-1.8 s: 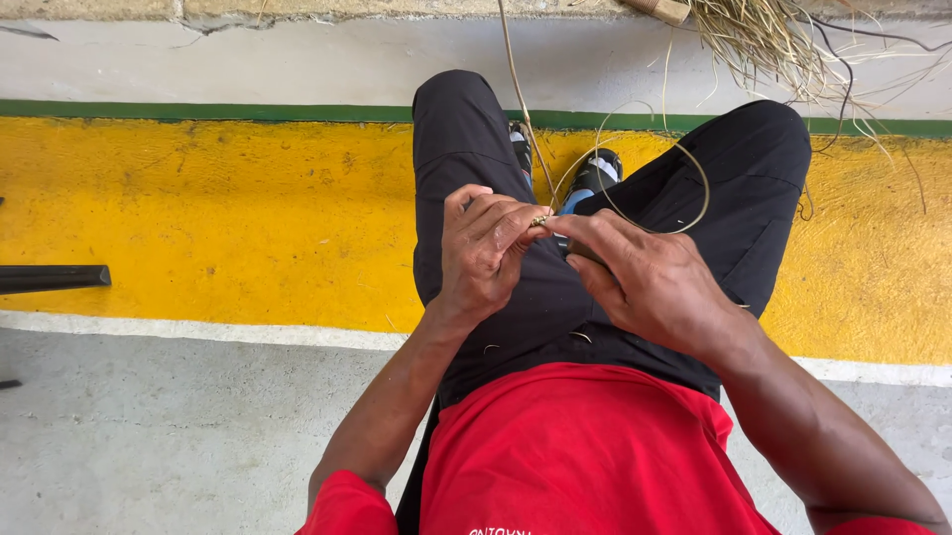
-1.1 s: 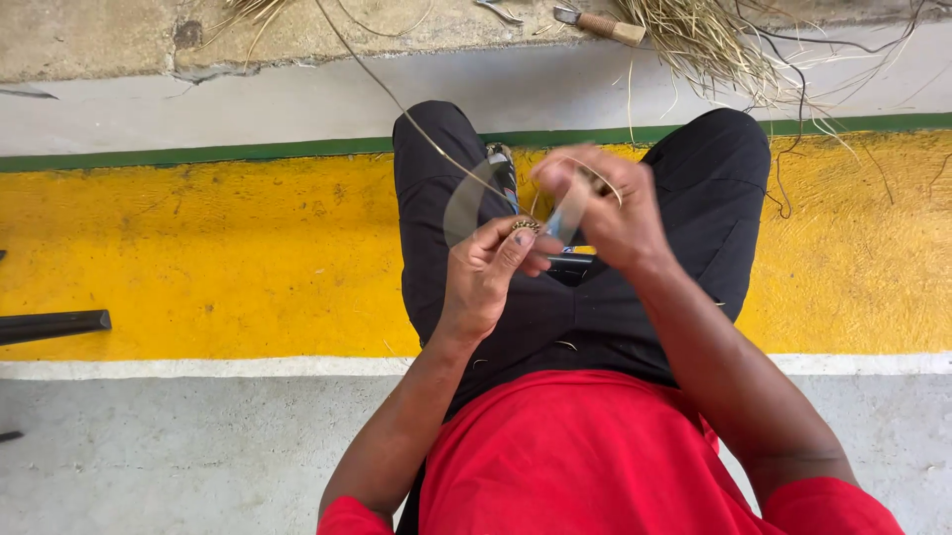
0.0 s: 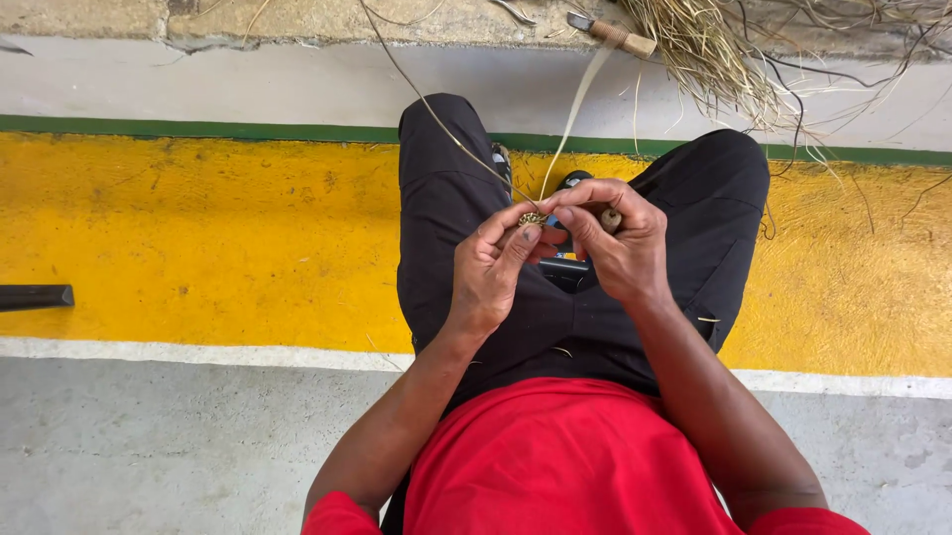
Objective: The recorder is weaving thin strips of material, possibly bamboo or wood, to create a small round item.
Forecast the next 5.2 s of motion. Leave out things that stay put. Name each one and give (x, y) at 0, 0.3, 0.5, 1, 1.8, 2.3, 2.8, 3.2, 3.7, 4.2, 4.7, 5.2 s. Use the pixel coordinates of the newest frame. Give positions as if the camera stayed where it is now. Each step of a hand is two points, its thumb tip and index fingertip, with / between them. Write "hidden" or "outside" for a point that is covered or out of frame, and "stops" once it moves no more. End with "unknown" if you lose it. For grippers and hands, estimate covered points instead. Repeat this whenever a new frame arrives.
small round woven piece with long trailing strips: (531, 218) (531, 220) (529, 221) (532, 223) (534, 273) (509, 226) (486, 200) (480, 214) (495, 208) (480, 203) (477, 186) (485, 207)
awl with wooden handle: (608, 220) (610, 217) (599, 230) (597, 237) (570, 234) (582, 205) (540, 216) (533, 214) (537, 210) (542, 206) (529, 194) (521, 189)
left hand: (532, 229)/(542, 206) (533, 230)/(539, 206) (531, 231)/(539, 206) (537, 241)/(536, 201) (530, 283)/(539, 222) (513, 242)/(503, 178) (475, 203)/(478, 183) (467, 198)/(453, 192) (487, 219)/(463, 227) (471, 198)/(469, 188) (466, 192)/(467, 181) (479, 211)/(482, 204)
right hand: (564, 211)/(565, 199) (563, 206)/(567, 195) (552, 217)/(555, 205) (543, 232)/(553, 220) (540, 260)/(527, 258) (547, 196)/(539, 192) (501, 219)/(500, 204) (493, 211)/(490, 205) (511, 211)/(513, 199) (495, 209)/(492, 204) (491, 194)/(491, 187) (487, 192)/(489, 185)

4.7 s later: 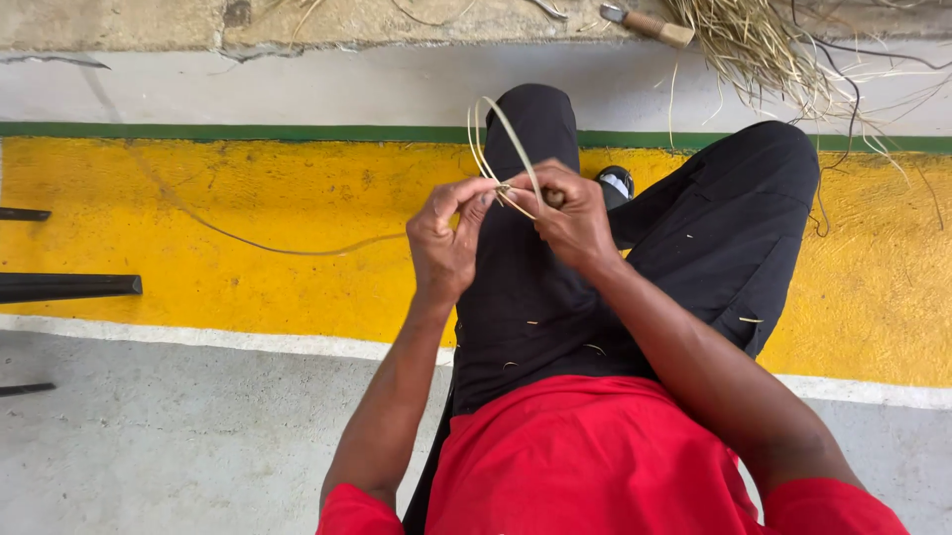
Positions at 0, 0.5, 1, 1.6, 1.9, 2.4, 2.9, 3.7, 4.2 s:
small round woven piece with long trailing strips: (501, 190) (509, 211) (510, 214) (520, 222) (546, 239) (620, 294) (576, 266) (580, 251) (567, 260)
awl with wooden handle: (553, 198) (546, 193) (547, 229) (516, 61) (588, 200) (574, 37) (599, 91) (648, 193) hidden
left hand: (490, 195)/(491, 185) (504, 215)/(506, 208) (503, 218)/(510, 205) (513, 222)/(527, 210) (538, 232)/(547, 221) (608, 288)/(624, 285) (563, 253)/(574, 254) (563, 239)/(578, 238) (553, 246)/(565, 249)
right hand: (516, 198)/(516, 192) (512, 196)/(514, 190) (516, 221)/(522, 218) (482, 46)/(500, 69) (540, 187)/(539, 195) (566, 21)/(578, 45) (893, 22)/(874, 31) (592, 200)/(586, 193) outside/(901, 21)

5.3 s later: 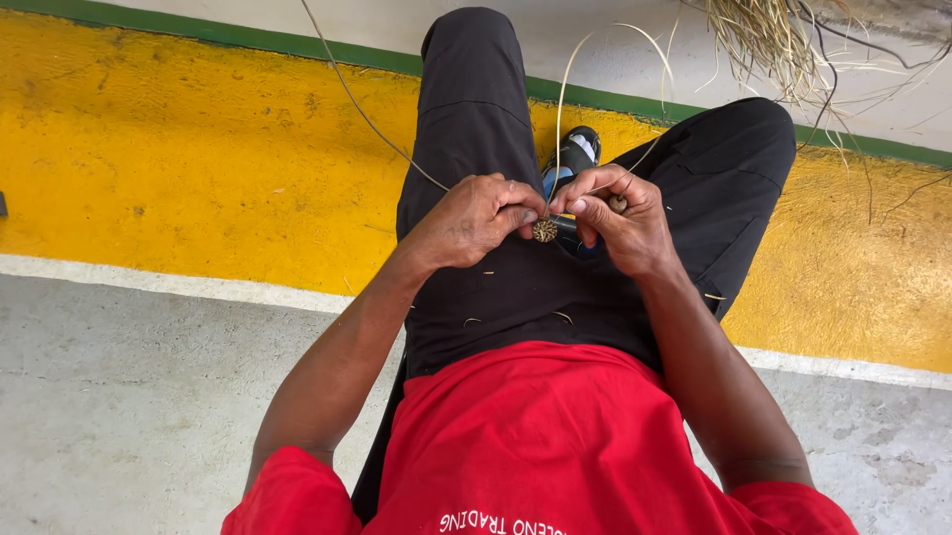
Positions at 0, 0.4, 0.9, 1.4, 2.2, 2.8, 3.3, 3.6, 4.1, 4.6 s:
small round woven piece with long trailing strips: (544, 230) (540, 227) (536, 232) (535, 235) (552, 220) (540, 234) (534, 204) (555, 179) (533, 147) (477, 158)
awl with wooden handle: (616, 204) (592, 222) (584, 227) (576, 231) hidden hidden (586, 220) (606, 210) (578, 190) (540, 147)
left hand: (535, 213)/(543, 214) (528, 209)/(541, 208) (526, 210)/(538, 218) (525, 211)/(538, 219) (536, 203)/(550, 199) (531, 217)/(547, 220) (527, 188)/(544, 187) (540, 165)/(545, 154) (515, 146)/(519, 129) (467, 162)/(473, 150)
right hand: (574, 198)/(573, 194) (548, 218)/(555, 204) (550, 227)/(540, 217) (545, 234)/(546, 223) (558, 201)/(548, 191) (563, 153)/(566, 143) (542, 213)/(538, 227) (556, 191)/(548, 187) (536, 163)/(524, 153) (501, 138)/(496, 118)

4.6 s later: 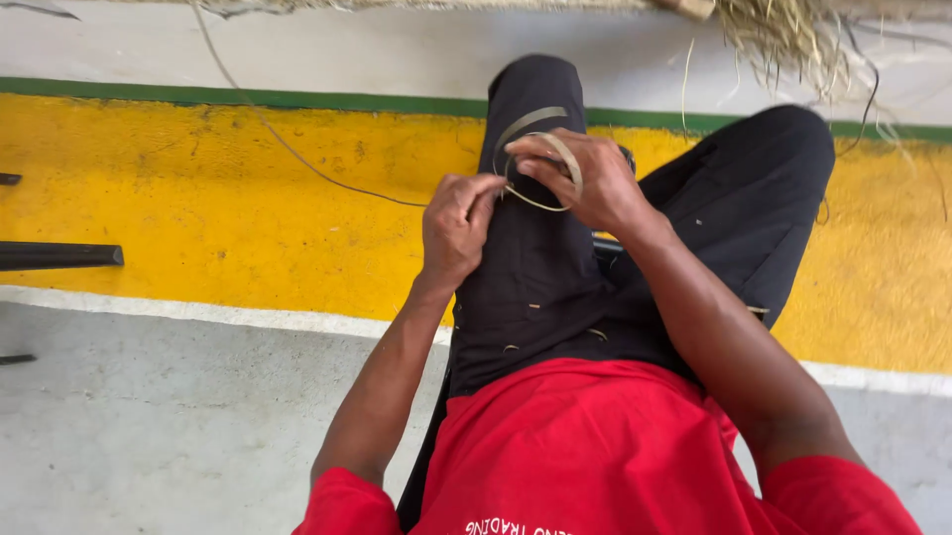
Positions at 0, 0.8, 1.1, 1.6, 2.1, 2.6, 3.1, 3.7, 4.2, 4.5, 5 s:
small round woven piece with long trailing strips: (506, 184) (532, 212) (597, 273) (595, 266) (545, 221) (548, 209) (521, 196) (518, 208) (524, 222) (518, 211) (520, 213)
awl with wooden handle: (564, 169) hidden hidden hidden hidden (608, 222) (584, 253) (558, 238) (557, 252) (562, 245) (563, 246)
left hand: (497, 188)/(500, 178) (528, 210)/(536, 197) (581, 263)/(592, 252) (585, 257)/(595, 249) (543, 216)/(553, 200) (522, 204)/(503, 197) (527, 208)/(530, 193) (527, 217)/(527, 200) (528, 232)/(531, 213) (529, 221)/(528, 205) (531, 223)/(527, 206)
right hand: (526, 165)/(520, 147) (548, 172)/(539, 166) (551, 95)/(578, 123) (577, 122)/(588, 151) (569, 128)/(574, 164) (561, 214)/(555, 215) (555, 263)/(557, 240) (561, 250)/(551, 216) (569, 253)/(548, 234) (568, 254)/(546, 222) (559, 258)/(543, 218)

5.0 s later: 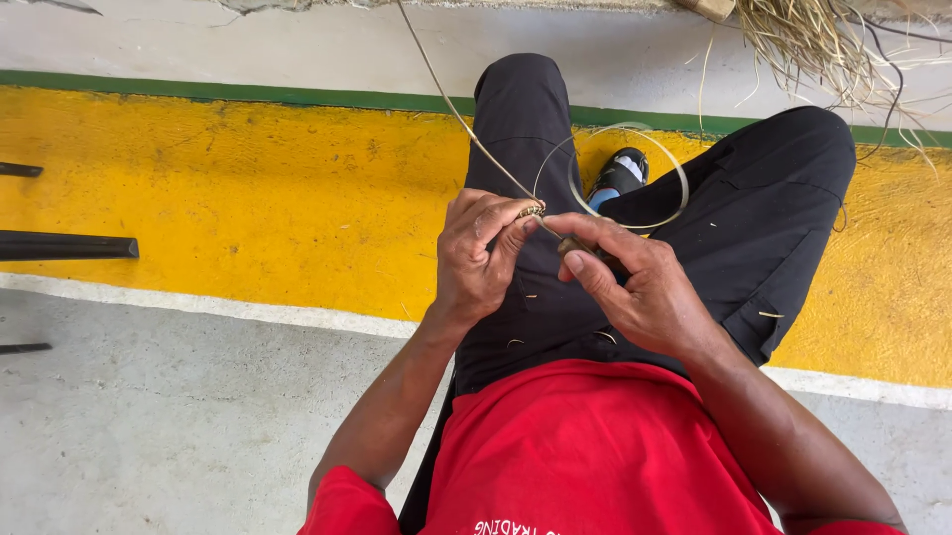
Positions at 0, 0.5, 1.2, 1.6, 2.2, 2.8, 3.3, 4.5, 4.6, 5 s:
small round woven piece with long trailing strips: (528, 213) (526, 224) (519, 211) (520, 219) (521, 223) (546, 217) (543, 211) (537, 213) (536, 221) (553, 240)
awl with wooden handle: (571, 247) (566, 251) (558, 244) (559, 253) (554, 249) (603, 185) hidden (598, 230) (598, 221) (597, 204)
left hand: (539, 223)/(535, 205) (525, 232)/(529, 215) (533, 225)/(525, 202) (533, 228)/(524, 209) (525, 228)/(522, 213) (544, 223)/(560, 216) (541, 218)/(549, 199) (541, 227)/(542, 195) (541, 232)/(543, 195) (544, 244)/(555, 187)
right hand: (567, 259)/(551, 218) (568, 260)/(552, 226) (567, 252)/(540, 221) (560, 261)/(541, 225) (554, 251)/(539, 222) (567, 168)/(554, 172) (937, 108)/(914, 98) (551, 223)/(558, 207) (558, 221)/(560, 204) (558, 219)/(553, 223)

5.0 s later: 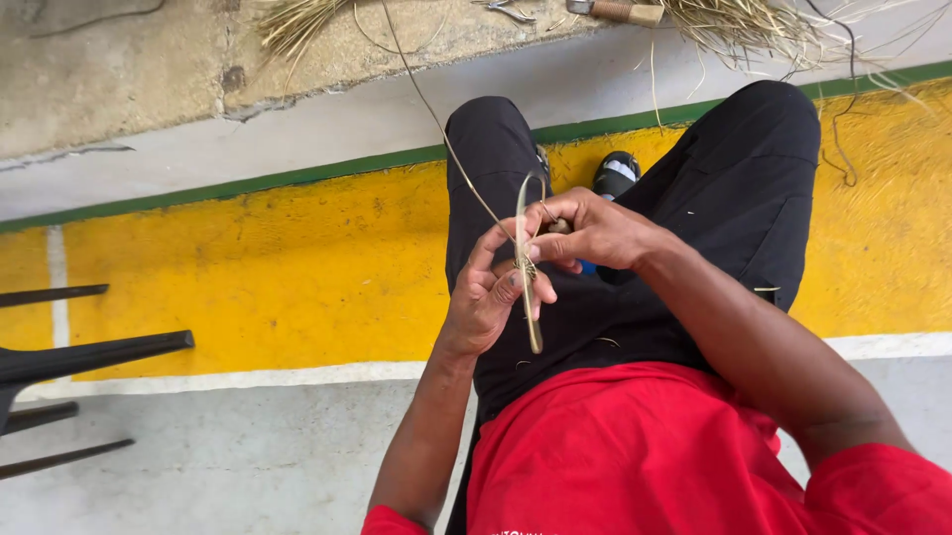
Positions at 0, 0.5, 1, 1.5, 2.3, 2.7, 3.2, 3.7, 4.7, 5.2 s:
small round woven piece with long trailing strips: (525, 267) (514, 224) (507, 241) (496, 227) (470, 230) (479, 228) (479, 230) (489, 222) (556, 275) (568, 297)
awl with wooden handle: (559, 227) (575, 215) (554, 244) (537, 236) (513, 223) (524, 224) (513, 208) (537, 209) (516, 146) (507, 119)
left hand: (514, 272)/(519, 220) (515, 233)/(499, 179) (476, 228)/(455, 208) (477, 225)/(447, 240) (462, 228)/(462, 224) (474, 231)/(471, 219) (480, 237)/(479, 229) (488, 230)/(488, 219) (542, 273)/(553, 261) (557, 288)/(571, 282)
right hand: (526, 247)/(524, 251) (544, 215)/(535, 215) (519, 248)/(522, 237) (512, 236)/(518, 226) (484, 232)/(483, 222) (491, 229)/(495, 219) (479, 218)/(477, 209) (502, 206)/(507, 206) (538, 226)/(538, 237) (485, 96)/(509, 116)

